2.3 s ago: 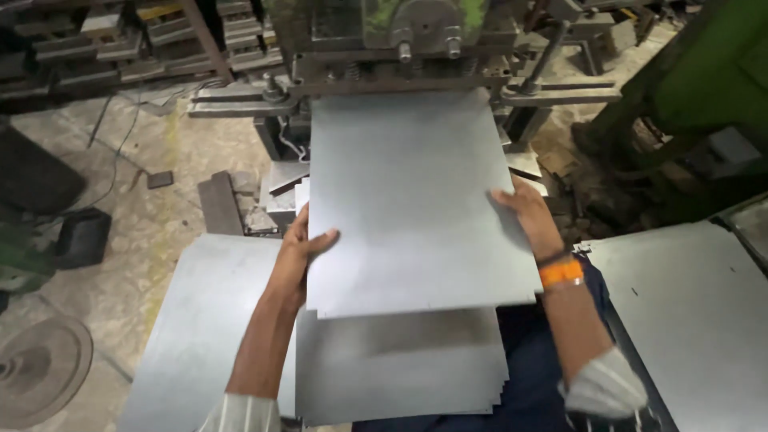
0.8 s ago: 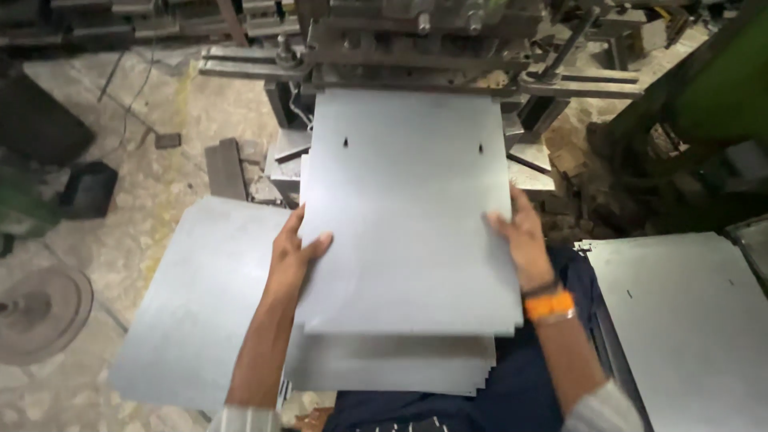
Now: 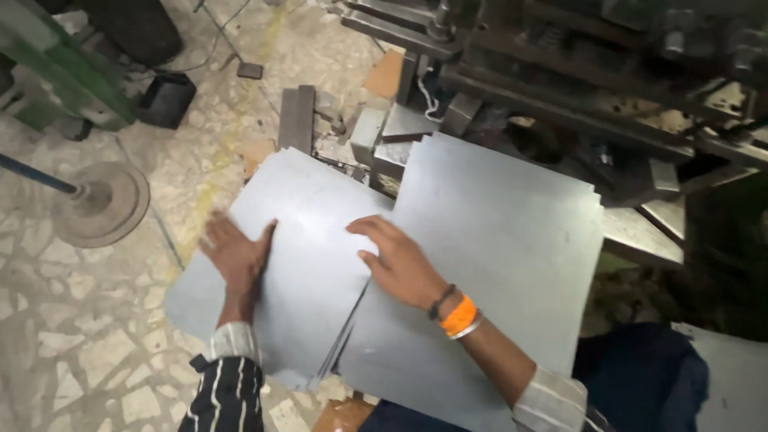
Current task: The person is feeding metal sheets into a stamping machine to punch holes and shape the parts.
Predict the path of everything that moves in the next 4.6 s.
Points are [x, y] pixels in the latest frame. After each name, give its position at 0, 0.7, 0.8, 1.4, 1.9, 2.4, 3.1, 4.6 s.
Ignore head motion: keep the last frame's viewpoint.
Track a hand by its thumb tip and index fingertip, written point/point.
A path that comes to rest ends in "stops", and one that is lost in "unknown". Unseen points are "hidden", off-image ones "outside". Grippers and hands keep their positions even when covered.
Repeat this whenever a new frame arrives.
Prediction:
grey notched metal sheet: [288, 266] [288, 266] [288, 266] [288, 266] [288, 266] [283, 245] [287, 244] [562, 219]
left hand: [279, 222]/[221, 214] [263, 198]/[205, 201] [259, 190]/[213, 207] [261, 176]/[218, 184] [257, 185]/[226, 204] [317, 161]/[316, 143] [286, 140]/[276, 105] [478, 202]/[469, 168]
right hand: [363, 253]/[348, 232] [326, 248]/[324, 238] [326, 245]/[326, 237] [328, 250]/[324, 241] [332, 253]/[329, 237] [313, 298]/[314, 254] [308, 294]/[306, 254] [643, 249]/[650, 237]

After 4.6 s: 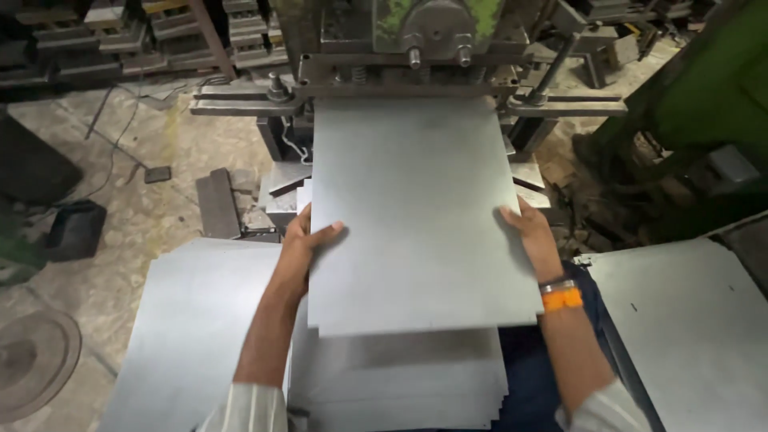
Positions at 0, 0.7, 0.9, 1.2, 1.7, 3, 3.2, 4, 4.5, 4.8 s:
stack of grey metal sheets: [398, 378] [398, 378] [398, 378] [398, 378] [398, 378] [539, 296] [654, 321] [665, 337] [672, 323] [672, 323]
grey notched metal sheet: [419, 214] [410, 167] [409, 166] [407, 171] [403, 243] [518, 294] [629, 318] [659, 335] [673, 323] [673, 323]
left hand: [343, 228]/[331, 201] [341, 152]/[332, 144] [339, 152]/[329, 144] [338, 151]/[329, 144] [336, 260]/[317, 235] [498, 262]/[471, 238] [628, 293]/[600, 256] [667, 329]/[608, 289] [590, 224]/[555, 209] [364, 193]/[349, 186]
right hand: [502, 209]/[507, 196] [481, 139]/[481, 129] [482, 139]/[482, 130] [478, 140]/[479, 132] [473, 241]/[483, 215] [685, 249]/[697, 265] outside [764, 300]/outside [621, 208]/[657, 189] [389, 201]/[397, 176]

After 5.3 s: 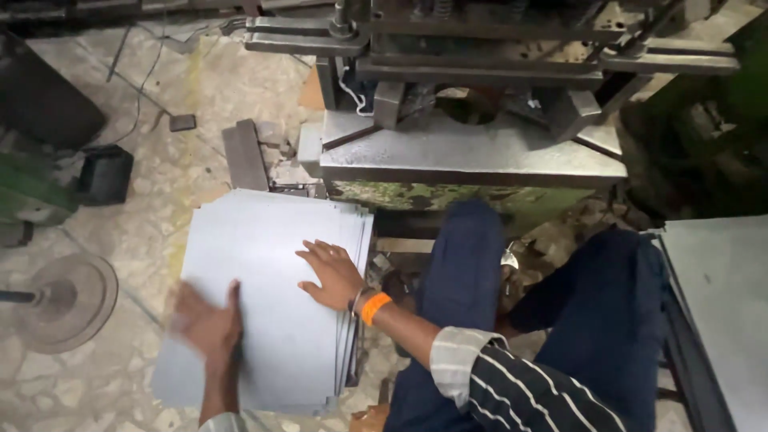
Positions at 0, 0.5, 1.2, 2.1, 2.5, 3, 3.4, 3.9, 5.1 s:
grey notched metal sheet: [254, 300] [206, 301] [490, 197] [507, 126] [507, 136] [508, 202] [467, 233] [447, 233] [434, 240]
left hand: [235, 283]/[183, 284] [105, 289]/[94, 310] [368, 213]/[368, 187] [415, 116]/[400, 104] [409, 121]/[399, 112] [425, 223]/[395, 189] [388, 257]/[375, 232] [370, 259]/[356, 237] [187, 246]/[147, 235]
right hand: [305, 285]/[299, 252] [302, 291]/[295, 261] [581, 199]/[585, 190] [584, 100]/[585, 91] [583, 101]/[585, 96] [568, 203]/[574, 181] [521, 224]/[537, 211] [447, 224]/[459, 185] [333, 259]/[322, 244]

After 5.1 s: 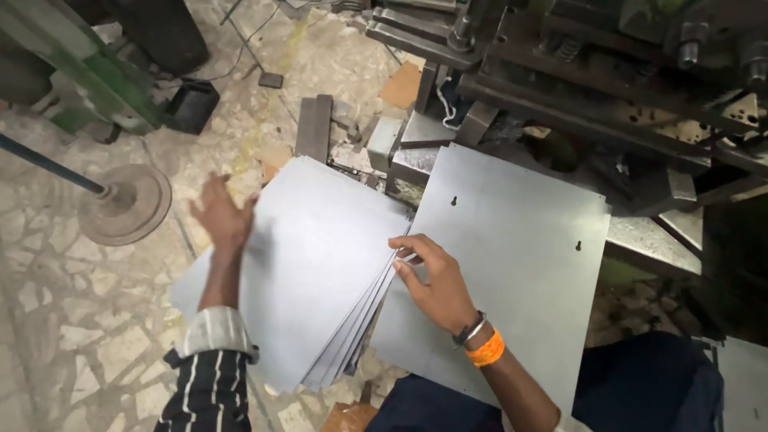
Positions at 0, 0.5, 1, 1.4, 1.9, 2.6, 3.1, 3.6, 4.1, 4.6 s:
grey notched metal sheet: [294, 270] [269, 260] [430, 252] [611, 254] [603, 189] [598, 192] [522, 289] [509, 324] stops
grey notched metal sheet: hidden [319, 257] [319, 257] [319, 257] [319, 257] [319, 257] [319, 257] [319, 257] [307, 219] [567, 231]
left hand: [256, 198]/[227, 176] [233, 193]/[208, 206] [330, 190]/[334, 195] [521, 232]/[501, 183] [526, 148]/[513, 129] [521, 144]/[509, 131] [456, 267]/[446, 237] [289, 210]/[246, 200] [219, 153]/[212, 167] [490, 219]/[481, 178]
right hand: [394, 262]/[389, 245] [372, 293]/[363, 278] [505, 304]/[533, 277] [696, 277]/[708, 250] [693, 192]/[699, 179] [686, 186]/[693, 174] [608, 318]/[626, 291] [455, 242]/[455, 214] [440, 268]/[427, 253] [657, 265]/[663, 252]

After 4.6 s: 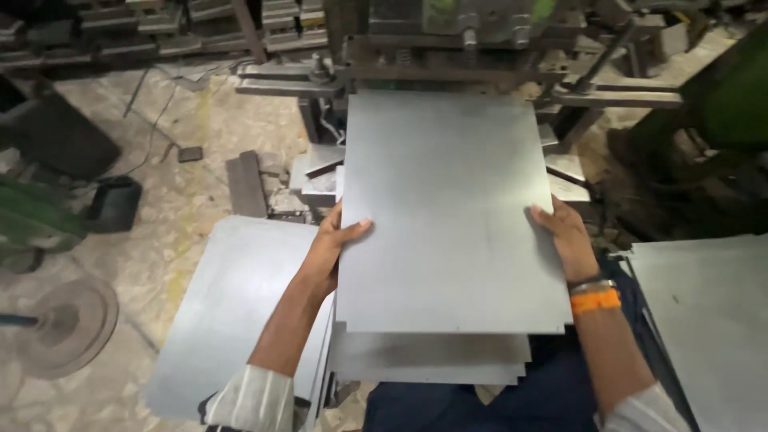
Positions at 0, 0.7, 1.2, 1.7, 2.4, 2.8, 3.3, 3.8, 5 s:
grey notched metal sheet: [446, 210] [458, 167] [450, 166] [448, 168] [408, 266] stops
grey notched metal sheet: [234, 318] [234, 318] [234, 318] [234, 318] [234, 318] [234, 318] [207, 298] [433, 232] [458, 172]
left hand: [370, 226]/[357, 194] [380, 151]/[373, 141] [371, 151]/[365, 145] [376, 155]/[370, 148] [316, 263]/[296, 241] [201, 299]/[156, 319] [112, 283]/[115, 307] [352, 251]/[341, 213] [385, 157]/[374, 148]
right hand: [529, 210]/[533, 197] [536, 140]/[537, 133] [527, 140]/[527, 133] [523, 142]/[529, 154] [460, 252]/[464, 226] [292, 301]/[283, 283] [312, 285]/[308, 270] [516, 219]/[518, 203] [536, 136]/[537, 128]

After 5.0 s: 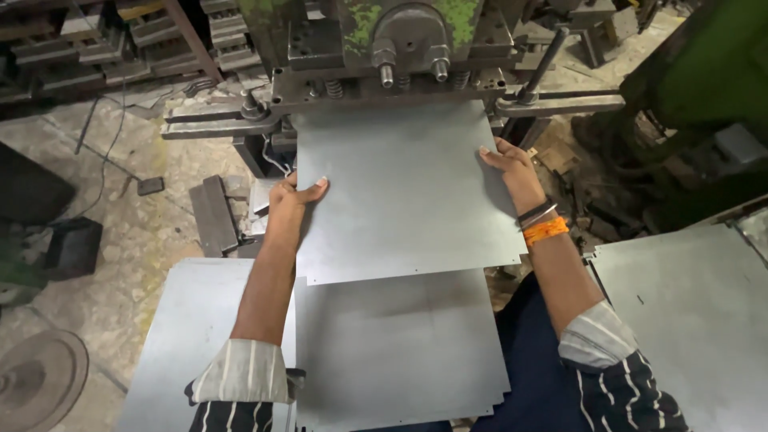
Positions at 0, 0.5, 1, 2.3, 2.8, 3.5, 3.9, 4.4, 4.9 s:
grey notched metal sheet: [403, 190] [402, 189] [406, 269] [408, 284] stops
grey notched metal sheet: [198, 342] [198, 342] [198, 342] [198, 342] [189, 378] [208, 376] [210, 379] [209, 380] [191, 399]
left hand: [328, 182]/[318, 173] [322, 179]/[313, 170] [322, 297]/[306, 270] [145, 343]/[110, 341] [151, 338]/[116, 368] outside outside outside outside
right hand: [475, 148]/[477, 140] [473, 150]/[473, 141] [481, 262]/[485, 232] [250, 357]/[241, 345] [254, 375]/[256, 366] [243, 388]/[230, 347] [245, 388]/[230, 346] [250, 388]/[234, 346] [221, 392]/[214, 354]

